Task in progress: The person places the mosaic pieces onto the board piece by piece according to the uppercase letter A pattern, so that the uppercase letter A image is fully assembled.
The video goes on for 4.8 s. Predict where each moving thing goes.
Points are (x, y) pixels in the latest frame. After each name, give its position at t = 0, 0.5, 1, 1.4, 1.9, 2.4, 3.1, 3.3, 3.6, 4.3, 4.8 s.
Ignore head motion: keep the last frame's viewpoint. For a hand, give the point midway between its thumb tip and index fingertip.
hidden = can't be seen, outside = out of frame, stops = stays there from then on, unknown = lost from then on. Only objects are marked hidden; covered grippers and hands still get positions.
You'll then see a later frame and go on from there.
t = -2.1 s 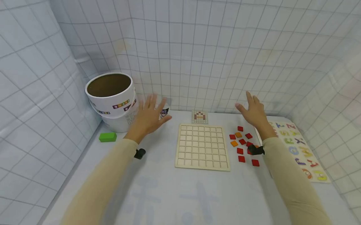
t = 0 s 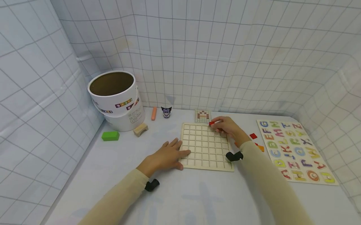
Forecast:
red square mosaic tile: (212, 124) (204, 127) stops
red square mosaic tile: (253, 136) (253, 136) (253, 136) (253, 136) (253, 136) (253, 135) (252, 131) (247, 125) (210, 127) (199, 132) (198, 133)
right hand: (206, 123) (198, 127) (199, 126) (198, 126) (234, 124) (246, 135) (244, 130) (238, 124) (204, 128) (193, 132) (210, 129)

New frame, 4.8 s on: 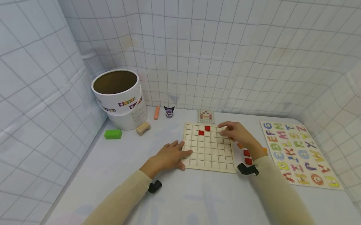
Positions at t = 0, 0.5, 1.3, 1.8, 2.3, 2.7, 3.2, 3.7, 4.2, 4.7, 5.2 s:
red square mosaic tile: (257, 146) (257, 146) (257, 143) (251, 132) (226, 131) (215, 133) stops
right hand: (213, 130) (250, 141) (248, 142) (244, 132) (220, 131) (208, 133) (211, 130) (248, 135) (243, 143) stops

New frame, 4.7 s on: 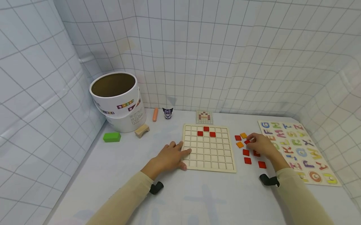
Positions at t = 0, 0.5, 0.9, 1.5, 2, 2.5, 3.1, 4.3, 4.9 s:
red square mosaic tile: (248, 141) (250, 140) (244, 132) (221, 139) stops
red square mosaic tile: (238, 137) (238, 137) (238, 137) (238, 137) (238, 137) (238, 137) (238, 137) (235, 133) (202, 134)
right hand: (240, 143) (241, 141) (237, 131) (215, 139) (213, 140) (237, 139) (231, 137) (228, 133) (197, 135)

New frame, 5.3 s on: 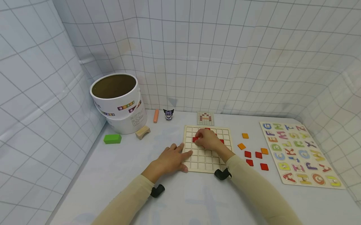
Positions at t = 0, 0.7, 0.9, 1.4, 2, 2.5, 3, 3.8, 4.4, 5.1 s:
red square mosaic tile: (258, 155) (258, 155) (258, 155) (258, 155) (259, 155) (253, 144) (224, 146) (222, 148) stops
right hand: (190, 140) (212, 148) (237, 150) (252, 154) (252, 155) (245, 144) (218, 146) (229, 142) (241, 153) (239, 146)

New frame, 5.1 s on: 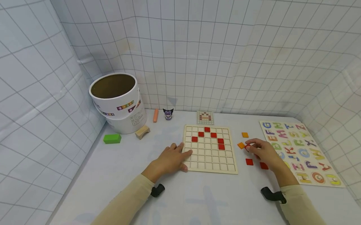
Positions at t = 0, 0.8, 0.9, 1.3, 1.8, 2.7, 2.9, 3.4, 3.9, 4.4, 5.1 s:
red square mosaic tile: (248, 146) (226, 146) (219, 145) (198, 144) (195, 145) stops
red square mosaic tile: (249, 162) (249, 162) (249, 162) (249, 162) (249, 162) (249, 162) (249, 162) (249, 162) (249, 162) (250, 158) (223, 149)
right hand: (239, 145) (220, 146) (214, 145) (193, 144) (189, 145) (256, 161) (253, 162) (243, 162) (243, 163) (243, 156) (216, 147)

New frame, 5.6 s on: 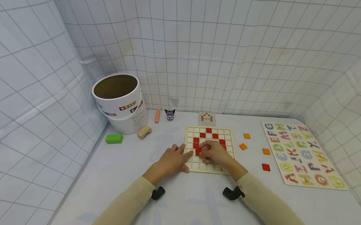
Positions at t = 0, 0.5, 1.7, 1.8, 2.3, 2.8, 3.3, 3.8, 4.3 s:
red square mosaic tile: (266, 167) (266, 167) (266, 166) (266, 166) (265, 167) (256, 157) (232, 151) (223, 153) (224, 154)
right hand: (194, 151) (192, 151) (259, 166) (258, 166) (258, 168) (249, 157) (225, 151) (218, 153) (229, 142)

